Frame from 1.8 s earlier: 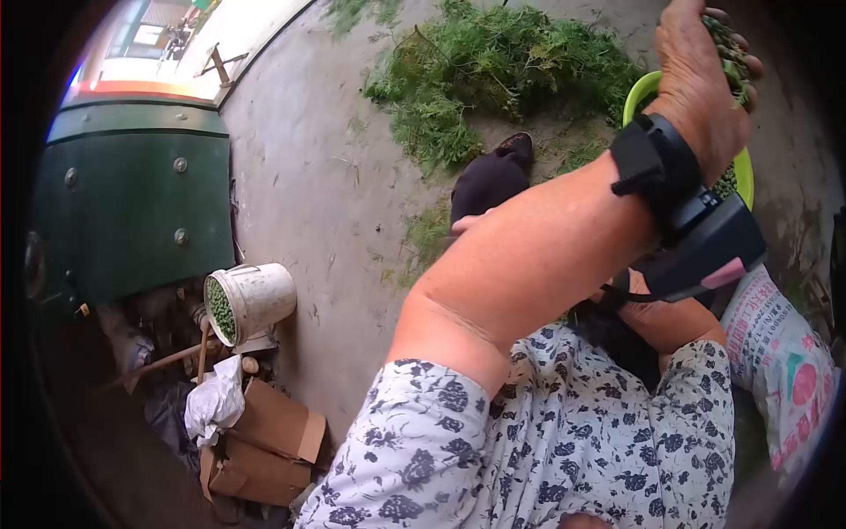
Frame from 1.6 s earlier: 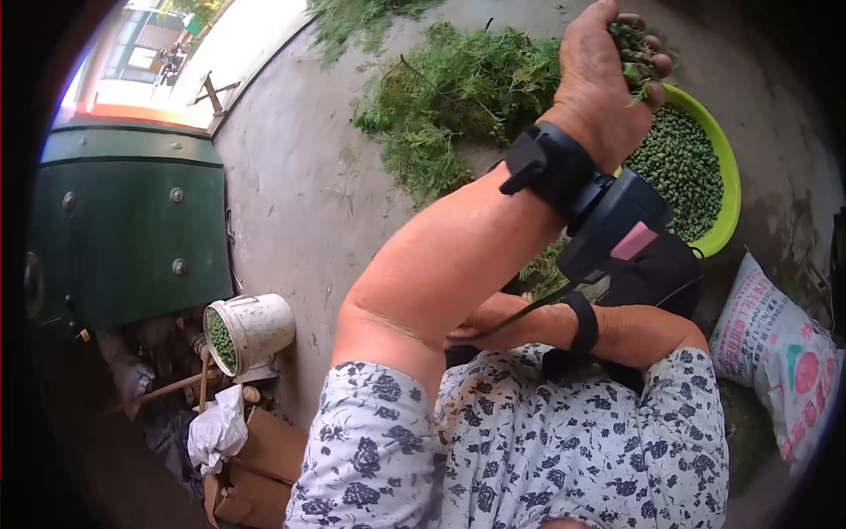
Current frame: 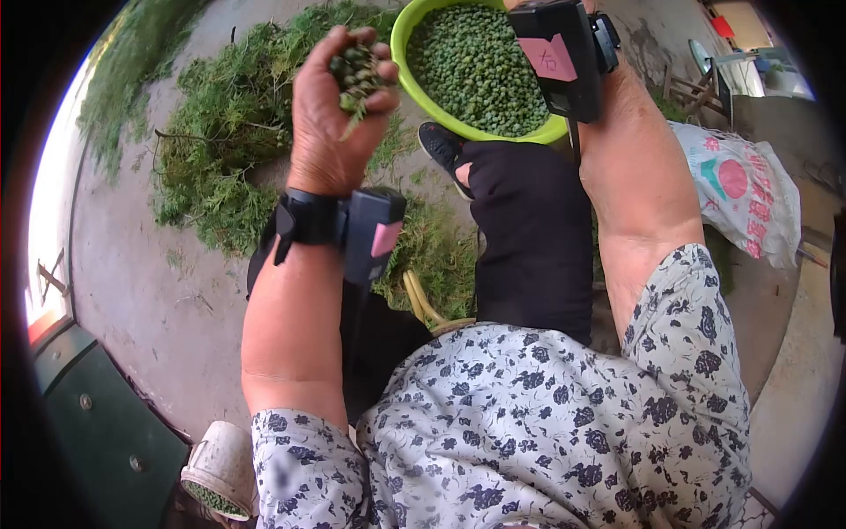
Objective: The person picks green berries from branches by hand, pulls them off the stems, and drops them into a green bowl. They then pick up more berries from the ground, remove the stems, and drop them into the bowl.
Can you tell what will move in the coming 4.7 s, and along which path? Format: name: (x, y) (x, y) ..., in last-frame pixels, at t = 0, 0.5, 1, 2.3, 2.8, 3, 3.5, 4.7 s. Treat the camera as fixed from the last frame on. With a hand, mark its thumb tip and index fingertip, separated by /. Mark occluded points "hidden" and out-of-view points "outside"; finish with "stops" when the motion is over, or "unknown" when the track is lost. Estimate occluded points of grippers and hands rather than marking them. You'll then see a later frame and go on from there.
handful of green berries: hidden (535, 190) (528, 333) (290, 56) (327, 46) (333, 53) (309, 53) (340, 56)

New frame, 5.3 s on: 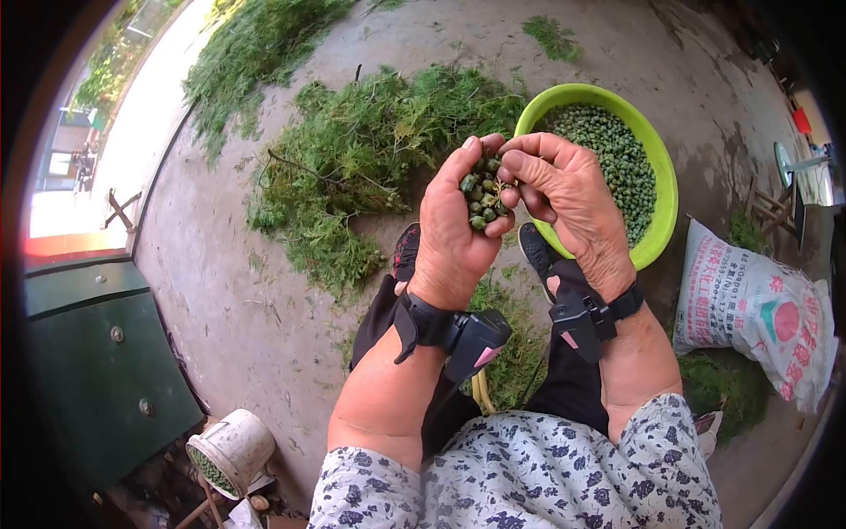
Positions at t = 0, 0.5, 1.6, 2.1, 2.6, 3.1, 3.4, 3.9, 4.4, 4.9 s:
left hand: (468, 141)/(492, 143) (469, 143)/(496, 146) (474, 145)/(491, 161) (464, 146)/(489, 148) (463, 144)/(488, 145) (463, 143)/(487, 148) (456, 144)/(484, 151) (448, 142)/(473, 145) (456, 142)/(484, 147) (462, 143)/(488, 148)
right hand: (511, 156)/(506, 156) (540, 146)/(527, 140) (506, 178)/(501, 163) (640, 124)/(645, 109) (667, 118)/(666, 104) (477, 185)/(477, 167) (522, 136)/(509, 138) (587, 114)/(585, 107) (490, 181)/(485, 167) (482, 186)/(481, 171)

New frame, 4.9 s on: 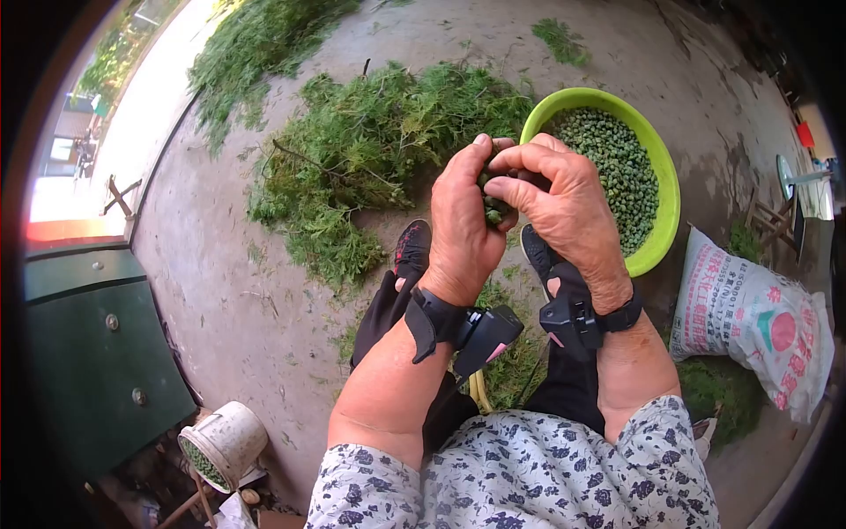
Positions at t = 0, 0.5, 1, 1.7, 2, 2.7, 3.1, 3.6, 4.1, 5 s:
handful of green berries: (492, 201) (482, 186) (482, 185) (473, 180) (476, 179) (480, 176) (463, 170) (468, 172) (446, 161) (436, 155)
left hand: (477, 138)/(502, 145) (464, 137)/(487, 143) (461, 137)/(485, 142) (452, 137)/(472, 138) (449, 136)/(469, 135) (453, 136)/(475, 134) (434, 135)/(455, 131) (441, 133)/(462, 132) (416, 132)/(437, 123) (397, 127)/(424, 107)
right hand: (496, 182)/(496, 167) (538, 148)/(523, 142) (520, 171)/(509, 163) (622, 133)/(626, 115) (623, 131)/(623, 116) (516, 139)/(517, 130) (499, 162)/(495, 134) (508, 141)/(503, 115) (479, 185)/(477, 172) (491, 158)/(485, 149)

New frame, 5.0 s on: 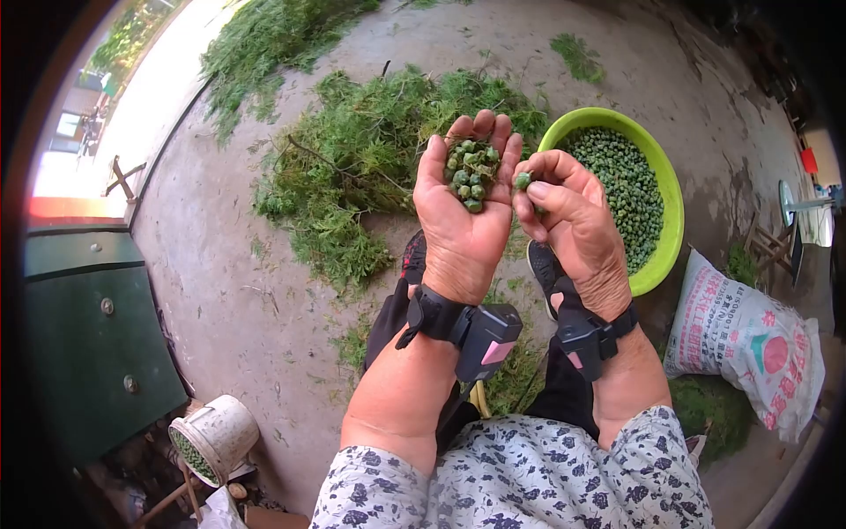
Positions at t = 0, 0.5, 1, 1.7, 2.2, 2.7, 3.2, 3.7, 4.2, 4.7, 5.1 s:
handful of green berries: (471, 172) (493, 181) (504, 187) (517, 198) (514, 196) (529, 203) (487, 177) (485, 180) (470, 173) (480, 178) (498, 190)
left hand: (434, 140)/(463, 123) (460, 144)/(490, 128) (471, 143)/(509, 133) (510, 145)/(517, 141) (467, 140)/(524, 147) (490, 143)/(554, 152) (438, 140)/(489, 117) (447, 141)/(495, 119) (428, 136)/(471, 109) (441, 139)/(484, 115) (466, 143)/(512, 125)
right hand: (530, 184)/(523, 173) (525, 165)/(528, 156) (530, 163)/(532, 153) (681, 152)/(691, 140) (545, 164)/(542, 140) (562, 147)/(555, 145) (523, 185)/(518, 146) (562, 145)/(558, 143) (534, 163)/(536, 147) (532, 166)/(530, 155) (516, 173)/(515, 157)

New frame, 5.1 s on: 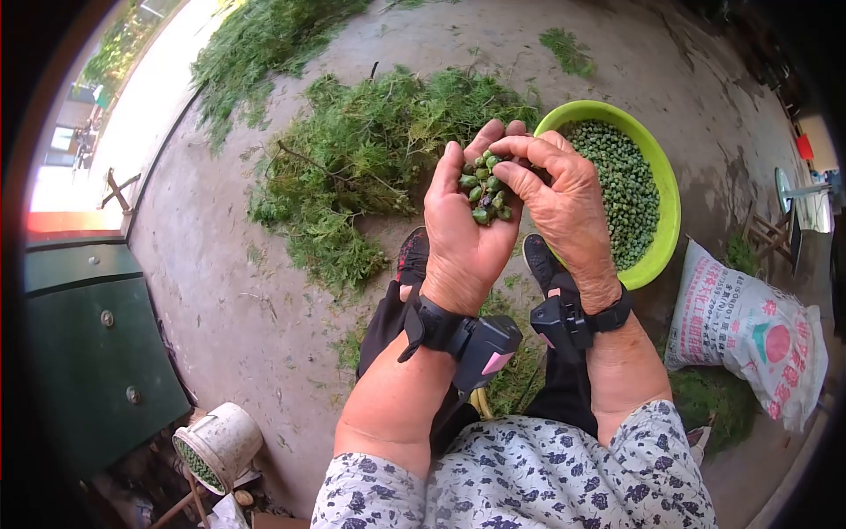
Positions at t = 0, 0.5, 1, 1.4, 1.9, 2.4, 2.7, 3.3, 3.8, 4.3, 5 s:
left hand: (450, 142)/(497, 121) (442, 142)/(489, 120) (449, 147)/(497, 128) (456, 150)/(504, 132) (457, 148)/(501, 127) (453, 146)/(498, 126) (458, 149)/(502, 134) (463, 149)/(508, 132) (452, 145)/(494, 124) (433, 144)/(478, 119) (438, 144)/(473, 127)
right hand: (502, 170)/(500, 154) (517, 164)/(515, 150) (533, 149)/(525, 138) (519, 158)/(515, 147) (527, 163)/(521, 150) (525, 164)/(521, 153) (526, 161)/(524, 151) (519, 163)/(512, 151) (510, 183)/(498, 167) (509, 196)/(504, 181) (653, 147)/(657, 129)

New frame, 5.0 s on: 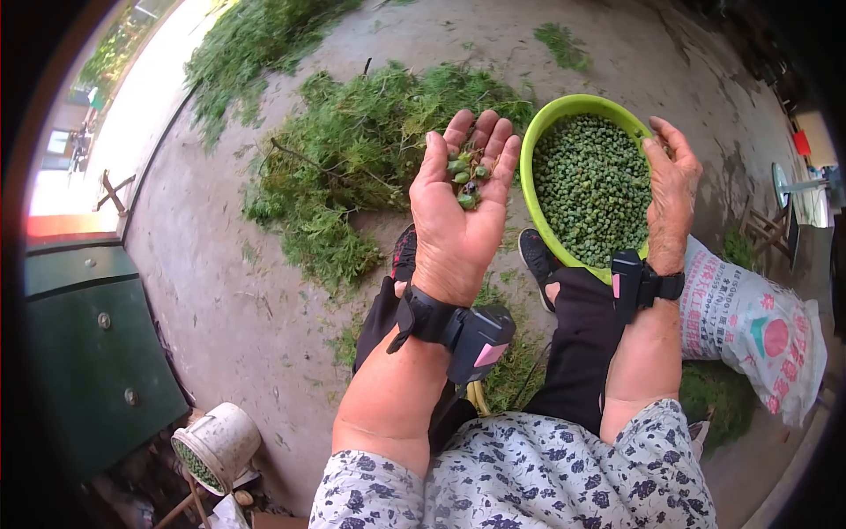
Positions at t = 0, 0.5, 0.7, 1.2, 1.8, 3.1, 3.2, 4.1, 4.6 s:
handful of green berries: (467, 175) (489, 177) (498, 184) (492, 178) (488, 178) (500, 183) (498, 183) (508, 184) (502, 188)
left hand: (431, 135)/(466, 118) (437, 135)/(490, 117) (451, 136)/(506, 118) (434, 136)/(493, 117) (429, 133)/(489, 117) (452, 134)/(507, 126) (447, 136)/(506, 125) (449, 135)/(514, 128) (438, 134)/(508, 122)
right hand: (648, 138)/(652, 120) (542, 153)/(536, 136) (518, 164)/(517, 148) (533, 167)/(521, 154) (526, 171)/(522, 151) (526, 162)/(523, 154) (533, 155)/(530, 148) (535, 160)/(530, 152) (547, 151)/(539, 137)

